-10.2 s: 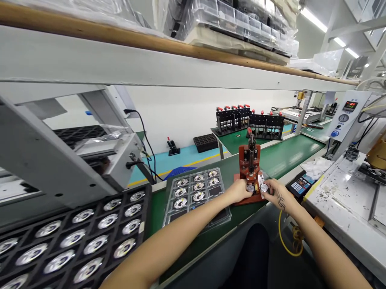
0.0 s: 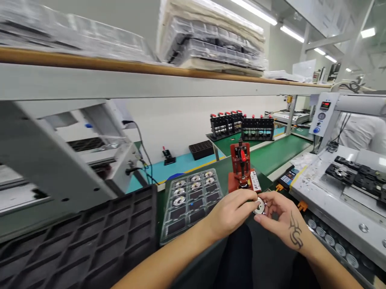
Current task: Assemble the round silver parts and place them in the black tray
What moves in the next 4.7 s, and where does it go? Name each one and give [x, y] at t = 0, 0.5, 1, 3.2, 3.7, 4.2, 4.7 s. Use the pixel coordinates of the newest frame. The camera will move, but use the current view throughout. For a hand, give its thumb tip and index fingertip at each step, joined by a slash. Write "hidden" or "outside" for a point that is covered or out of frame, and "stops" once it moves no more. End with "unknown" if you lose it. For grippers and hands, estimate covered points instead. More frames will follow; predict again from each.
round silver watch case: [259, 206] [347, 206] outside [338, 169] stops
round silver watch case: [341, 173] [341, 173] [341, 170] hidden hidden [302, 231] [295, 228]
left hand: [252, 207]/[261, 207] [324, 173]/[330, 165] [338, 172]/[338, 167] unknown
right hand: [254, 218]/[254, 200] [341, 212]/[343, 203] outside outside unknown

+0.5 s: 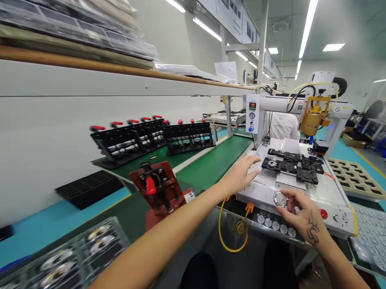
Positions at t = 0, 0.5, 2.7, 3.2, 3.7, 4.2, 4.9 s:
round silver watch case: [280, 199] [313, 183] [272, 163] stops
round silver watch case: [273, 164] [274, 163] hidden hidden [252, 242] [245, 243] [252, 245]
brown cardboard box: hidden [340, 276] outside outside outside outside outside
left hand: [260, 173]/[263, 163] [272, 166]/[272, 161] unknown
right hand: [276, 207]/[278, 196] [310, 187]/[313, 182] outside unknown

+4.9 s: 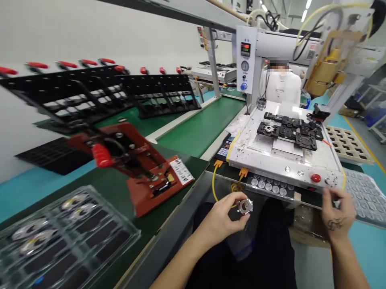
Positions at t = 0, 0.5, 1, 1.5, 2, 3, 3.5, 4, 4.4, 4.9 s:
round silver watch case: [245, 206] [276, 202] [276, 200] [274, 203] [255, 205] [257, 212] [256, 209] [250, 202] [248, 205] [241, 209]
small round silver disc: hidden hidden hidden [292, 205] [273, 209] [258, 211] [256, 208] [250, 201] [248, 205] [242, 209]
left hand: [244, 214]/[248, 200] [275, 210]/[280, 201] [275, 208]/[279, 198] [278, 212]/[274, 197] [253, 205]/[257, 195] [256, 214]/[260, 199] [257, 214]/[260, 202] [251, 206]/[251, 202] [249, 209]/[251, 207] [243, 209]/[245, 209]
right hand: [321, 190]/[325, 189] [286, 198]/[284, 191] [291, 209]/[286, 208] [294, 204]/[291, 201] [274, 205]/[276, 212] [262, 208]/[264, 216] [260, 209]/[264, 209] [253, 201]/[255, 204] [250, 205]/[251, 205] [244, 218]/[238, 202]

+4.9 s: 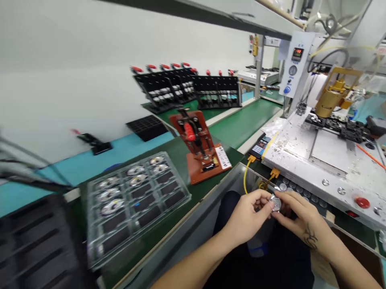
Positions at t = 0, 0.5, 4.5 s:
round silver watch case: [275, 204] [260, 176] hidden
round silver watch case: [112, 207] [112, 207] [89, 191]
small round silver disc: [276, 204] [260, 176] hidden
left hand: [278, 204]/[278, 205] [215, 131]/[200, 152] [104, 192]/[101, 190]
right hand: [276, 213]/[273, 196] [258, 185]/[258, 171] [251, 205]/[248, 202]

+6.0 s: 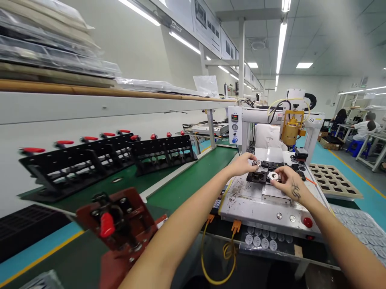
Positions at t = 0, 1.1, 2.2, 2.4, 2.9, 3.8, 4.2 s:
round silver watch case: [255, 163] [239, 232] [269, 257] [272, 252] [255, 262] [251, 274] [251, 275]
round silver watch case: [273, 176] [258, 176] hidden hidden hidden hidden hidden
small round silver disc: hidden hidden hidden [293, 255] [270, 260] [251, 274] [252, 274]
left hand: [258, 169]/[257, 163] [241, 241]/[241, 225] [269, 269]/[274, 255] [272, 264]/[275, 251] [261, 274]/[257, 252] [247, 275]/[254, 256] [249, 276]/[255, 257]
right hand: [272, 180]/[274, 175] [327, 217]/[333, 220] [289, 266]/[286, 269] [298, 258]/[297, 260] [272, 254]/[275, 261] [257, 269]/[261, 280] [257, 269]/[262, 282]

